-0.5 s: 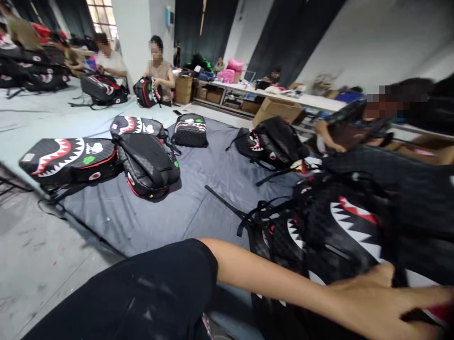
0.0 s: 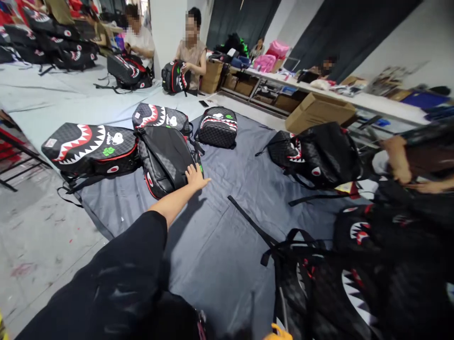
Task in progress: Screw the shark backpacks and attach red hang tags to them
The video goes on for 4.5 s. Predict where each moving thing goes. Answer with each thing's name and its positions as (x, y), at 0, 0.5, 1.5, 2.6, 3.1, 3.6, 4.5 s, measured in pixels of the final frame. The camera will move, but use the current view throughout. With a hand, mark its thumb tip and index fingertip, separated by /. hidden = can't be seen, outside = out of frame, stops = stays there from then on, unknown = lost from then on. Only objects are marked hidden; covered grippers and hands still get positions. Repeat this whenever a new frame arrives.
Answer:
orange air blow gun: hidden (211, 276) (209, 217) (247, 330) outside (181, 292) (187, 298)
checkered shark backpack: (169, 161) (189, 194) hidden hidden (208, 230) (209, 226) (212, 221)
left hand: (209, 179)/(197, 165) (186, 262)/(185, 262) unknown

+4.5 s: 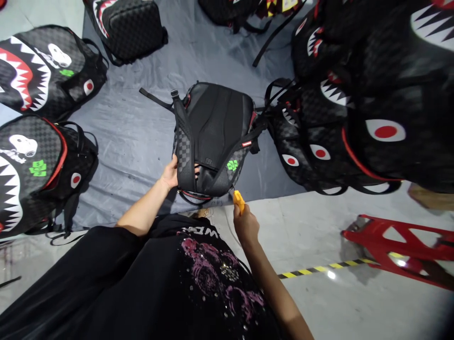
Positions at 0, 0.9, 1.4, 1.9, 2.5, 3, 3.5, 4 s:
orange air blow gun: (239, 200) (217, 218) (224, 217) (229, 219) (235, 220) (240, 208) hidden hidden
checkered shark backpack: (214, 140) (217, 145) (216, 141) (234, 127) (193, 146) (194, 134) (205, 152) (190, 155)
left hand: (173, 155)/(193, 160) (207, 191)/(208, 167) (210, 192)/(227, 175) (244, 152)/(244, 119) (207, 213)/(210, 192) (179, 148)/(186, 138) (227, 170)/(232, 169) (198, 137)/(205, 136)
right hand: (236, 207)/(240, 210) (216, 222)/(218, 227) (222, 221)/(221, 225) unknown

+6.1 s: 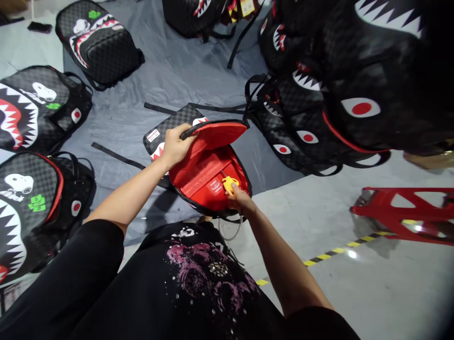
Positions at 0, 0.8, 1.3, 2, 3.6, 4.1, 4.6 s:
orange air blow gun: (230, 185) (253, 195) (231, 168) (234, 158) hidden hidden hidden
checkered shark backpack: (200, 161) (230, 169) (234, 178) (218, 187) (220, 147) stops
checkered shark backpack: (41, 212) (41, 212) (41, 212) (41, 212) (8, 234) outside (32, 200)
left hand: (197, 134)/(196, 137) (197, 145)/(190, 148) (204, 148)/(189, 156) (217, 175)/(203, 165) (83, 196)/(51, 193) outside unknown
right hand: (230, 179)/(226, 192) (253, 195)/(265, 193) (229, 161)/(232, 173) (234, 161)/(242, 168) unknown

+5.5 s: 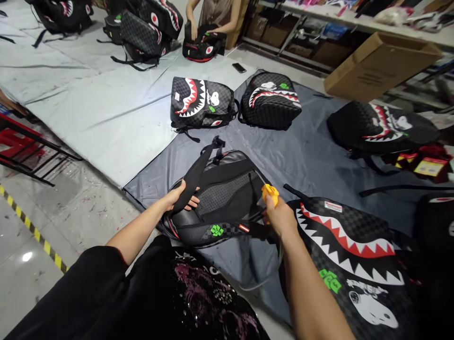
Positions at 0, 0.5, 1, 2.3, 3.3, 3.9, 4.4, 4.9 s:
orange air blow gun: (270, 195) (241, 194) (278, 237) (243, 280) (231, 239) (234, 238) (205, 259) (199, 248)
checkered shark backpack: (216, 200) (215, 202) (221, 201) (230, 192) (234, 183) (234, 180) (229, 176) (227, 178)
left hand: (182, 180)/(197, 190) (191, 184)/(197, 199) (215, 231)/(216, 206) (191, 187)/(196, 191) (205, 179)/(214, 190) (206, 174)/(218, 187) (204, 174)/(214, 184) (204, 180)/(205, 186)
right hand: (259, 200)/(260, 205) (237, 199)/(238, 204) (278, 235)/(283, 240) (239, 283)/(242, 289) (228, 236)/(233, 239) (230, 236)/(234, 240) (200, 261)/(201, 267) (195, 247)/(196, 254)

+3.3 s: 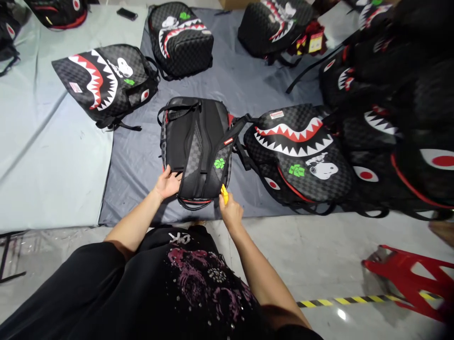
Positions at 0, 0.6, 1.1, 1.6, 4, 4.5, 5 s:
orange air blow gun: (224, 195) (227, 192) (216, 227) (206, 222) hidden (197, 209) (239, 175)
checkered shark backpack: (196, 149) (195, 147) (189, 146) (187, 150) (211, 174) (209, 170) (197, 161)
left hand: (171, 163)/(185, 167) (168, 158)/(186, 162) (166, 159)/(181, 162) (170, 165)/(174, 170) (228, 190)/(219, 189) (235, 160)/(227, 159) (200, 153)/(196, 159)
right hand: (221, 195)/(226, 193) (222, 193)/(227, 194) (213, 232)/(217, 234) (203, 224)/(208, 228) unknown

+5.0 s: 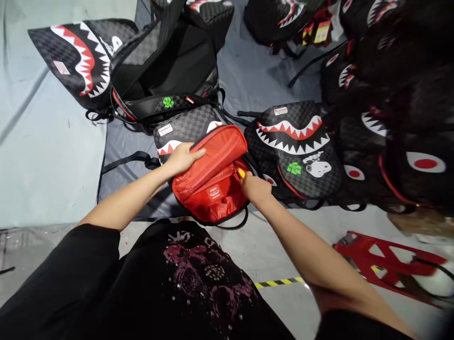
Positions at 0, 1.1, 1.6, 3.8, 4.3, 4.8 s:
orange air blow gun: (241, 174) (228, 195) (266, 203) hidden (245, 152) (198, 172)
checkered shark backpack: (204, 162) (209, 161) (205, 159) (334, 133) stops
checkered shark backpack: (165, 71) (165, 71) (165, 71) (179, 83) (178, 159) (177, 169)
left hand: (207, 154)/(202, 159) (228, 129)/(209, 138) (228, 136)/(214, 143) (189, 148)/(190, 134) (164, 174)/(152, 150) (135, 163)/(152, 172)
right hand: (240, 182)/(244, 186) (223, 195)/(224, 204) (262, 202)/(262, 212) unknown

